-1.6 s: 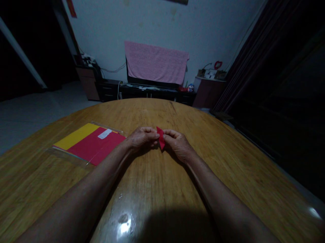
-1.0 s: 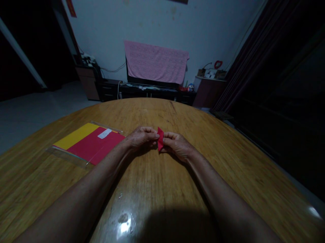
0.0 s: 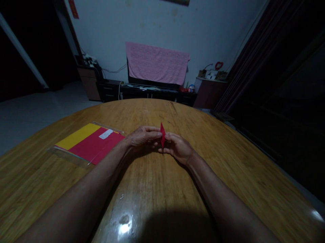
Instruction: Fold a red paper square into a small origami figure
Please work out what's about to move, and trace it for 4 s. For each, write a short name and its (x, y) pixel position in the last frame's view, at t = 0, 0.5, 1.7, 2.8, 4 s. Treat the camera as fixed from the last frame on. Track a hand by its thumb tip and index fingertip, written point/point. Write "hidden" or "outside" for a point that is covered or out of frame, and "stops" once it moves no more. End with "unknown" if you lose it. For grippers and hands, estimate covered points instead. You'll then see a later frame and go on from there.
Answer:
left hand: (164, 136)/(164, 135) (162, 135)/(161, 133) (157, 129)/(156, 128) (159, 131)/(157, 129) (160, 131)/(159, 133)
right hand: (164, 136)/(159, 137) (158, 139)/(159, 136) (162, 135)/(161, 138) (167, 134)/(167, 131) (165, 135)/(163, 132)

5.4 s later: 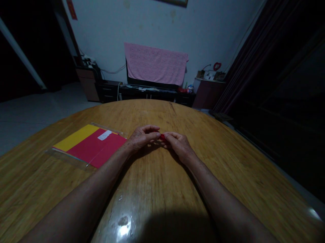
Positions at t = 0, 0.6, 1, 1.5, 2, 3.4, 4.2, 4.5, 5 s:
folded red origami paper: (162, 137) (163, 137) (163, 137) (163, 138) (163, 138) (181, 125) (184, 121) stops
left hand: (162, 135)/(160, 130) (164, 138)/(163, 132) (160, 138)/(161, 132) (156, 139)/(159, 139) (152, 138)/(156, 132) (160, 136)/(162, 132) (161, 140)/(162, 139) stops
right hand: (164, 134)/(162, 136) (166, 134)/(164, 136) (166, 135)/(164, 138) (170, 133)/(168, 135) (174, 137)/(170, 135) (189, 126)/(185, 124) (191, 121)/(187, 120) (193, 119)/(188, 118) (192, 120)/(188, 117)

